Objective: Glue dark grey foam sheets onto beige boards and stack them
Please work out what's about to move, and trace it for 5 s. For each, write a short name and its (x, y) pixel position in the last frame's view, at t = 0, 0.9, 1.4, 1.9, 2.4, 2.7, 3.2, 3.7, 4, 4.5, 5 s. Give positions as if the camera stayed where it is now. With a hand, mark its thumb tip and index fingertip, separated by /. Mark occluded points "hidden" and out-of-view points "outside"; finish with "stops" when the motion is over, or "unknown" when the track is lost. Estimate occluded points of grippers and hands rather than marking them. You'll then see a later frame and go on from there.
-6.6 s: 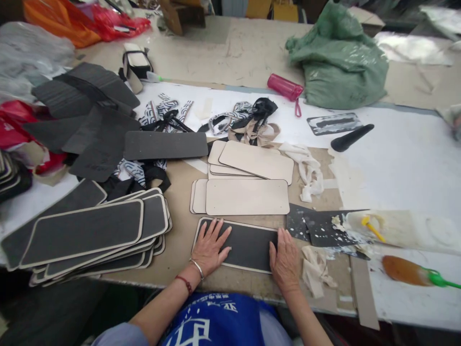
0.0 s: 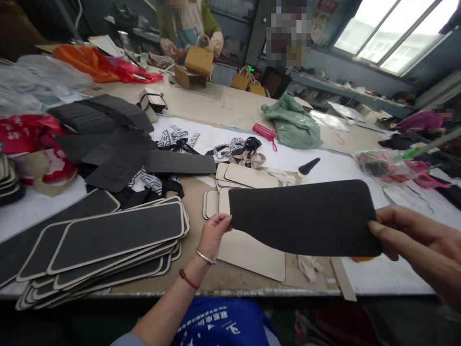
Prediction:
dark grey foam sheet: (303, 218) (251, 250) (250, 250) (249, 250) (248, 250) (249, 250) (247, 249) (248, 249) stops
left hand: (232, 218)/(230, 221) (214, 240)/(211, 247) (213, 239)/(212, 246) (210, 240)/(210, 246) (210, 242)/(210, 247) (210, 242)/(210, 248) (211, 242)/(210, 247) (211, 243)/(211, 247) (207, 240)/(205, 245) (237, 247)/(239, 230) (235, 248)/(237, 231)
right hand: (367, 228)/(374, 231) (285, 262)/(286, 269) (284, 263)/(285, 268) (281, 262)/(284, 269) (282, 263)/(285, 270) (281, 263)/(283, 269) (283, 263)/(282, 268) (282, 263)/(282, 268) (281, 263)/(282, 268) (284, 263)/(285, 267) (246, 250)/(253, 232)

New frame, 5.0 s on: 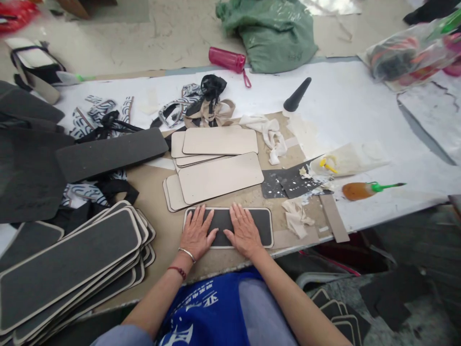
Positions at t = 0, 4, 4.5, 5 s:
beige board: (220, 178) (236, 183) (217, 229) (217, 229)
right hand: (225, 231)/(229, 209) (212, 204)/(212, 199) (171, 247)/(175, 238) (122, 260)/(127, 256)

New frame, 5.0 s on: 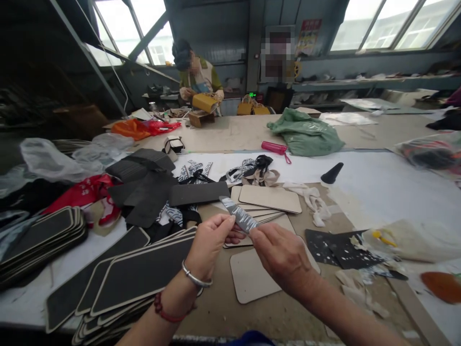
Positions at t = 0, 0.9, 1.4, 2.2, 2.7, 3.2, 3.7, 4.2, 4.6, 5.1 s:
dark grey foam sheet: (241, 217) (277, 225) (273, 259) (273, 268) (272, 267) (272, 280) stops
left hand: (238, 219)/(237, 226) (250, 246)/(254, 250) (234, 266)/(230, 280) (235, 276)/(236, 283) (235, 276)/(236, 282) (230, 274)/(230, 281) (229, 274)/(229, 280) stops
right hand: (255, 236)/(251, 238) (302, 227)/(304, 226) (322, 258)/(324, 262) (315, 268)/(318, 273) (313, 269)/(317, 274) (319, 295)/(326, 307) (319, 288)/(325, 300) stops

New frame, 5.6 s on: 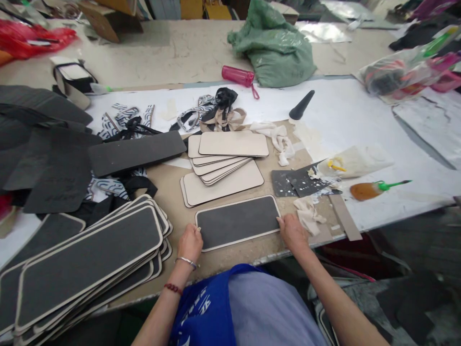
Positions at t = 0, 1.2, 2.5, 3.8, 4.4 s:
left hand: (197, 229)/(198, 232) (197, 229)/(198, 231) (196, 230)/(197, 233) (228, 228)/(227, 210) (232, 227)/(229, 208)
right hand: (279, 218)/(283, 223) (279, 222)/(281, 224) (279, 220)/(280, 225) (226, 228)/(228, 205) (258, 211)/(262, 193)

